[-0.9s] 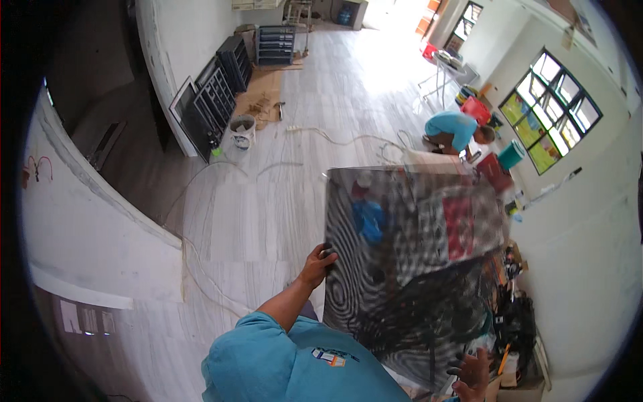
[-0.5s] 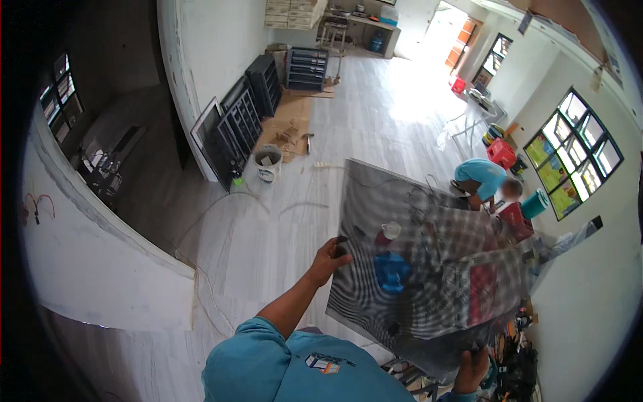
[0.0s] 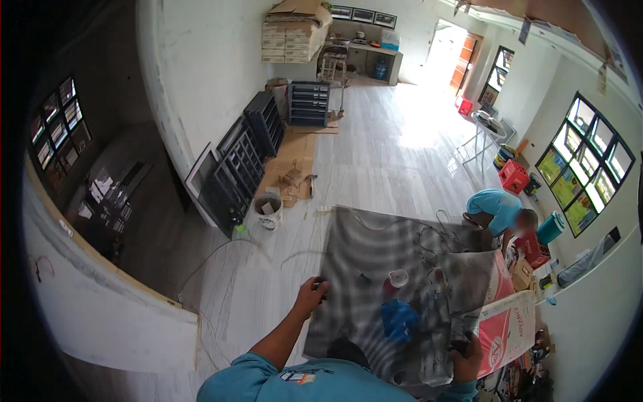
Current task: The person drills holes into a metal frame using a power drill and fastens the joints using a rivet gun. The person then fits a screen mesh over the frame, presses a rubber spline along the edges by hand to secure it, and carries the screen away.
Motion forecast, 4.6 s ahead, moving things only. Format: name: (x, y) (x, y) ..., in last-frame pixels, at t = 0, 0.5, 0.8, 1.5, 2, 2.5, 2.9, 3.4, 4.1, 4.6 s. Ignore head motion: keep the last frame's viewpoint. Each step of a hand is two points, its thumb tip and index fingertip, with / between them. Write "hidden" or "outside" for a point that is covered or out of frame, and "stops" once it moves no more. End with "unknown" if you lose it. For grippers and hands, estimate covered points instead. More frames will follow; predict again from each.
black screen mesh sheet: (402, 291) (395, 198) (379, 155) (418, 126) (414, 99) (378, 77) (363, 73) (340, 79) (309, 97) (305, 99)
left hand: (328, 284)/(325, 281) (327, 212)/(325, 217) (324, 174)/(323, 178) (381, 116)/(381, 123) (386, 89)/(384, 92) (371, 77)/(370, 75) (358, 74)/(359, 72) (328, 77)/(325, 75) (325, 92)/(320, 94) (358, 89)/(359, 92)
right hand: (454, 352)/(467, 333) (456, 218)/(459, 216) (435, 168)/(439, 169) (448, 155)/(452, 161) (445, 117)/(449, 118) (423, 109)/(428, 113) (386, 91)/(388, 84) (354, 76)/(352, 77) (317, 93)/(316, 93) (311, 94)/(309, 94)

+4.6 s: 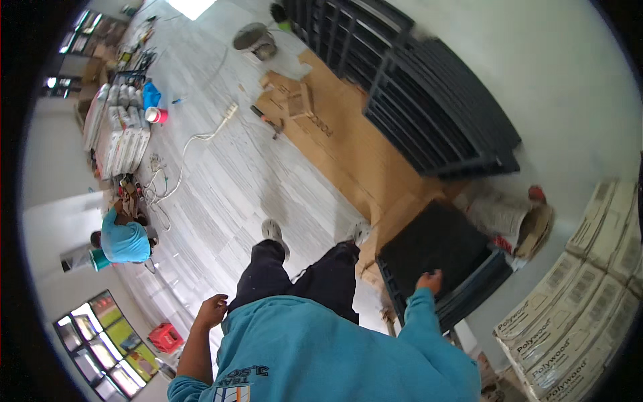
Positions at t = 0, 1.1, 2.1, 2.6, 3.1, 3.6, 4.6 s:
left hand: (226, 306)/(226, 299) (179, 250)/(184, 251) (120, 177)/(125, 178) (116, 149)/(121, 153) (126, 99)/(130, 104) (147, 43)/(148, 49) (152, 42)/(156, 45)
right hand: (427, 273)/(435, 271) (53, 241)/(54, 242) (46, 129)/(44, 135) unknown

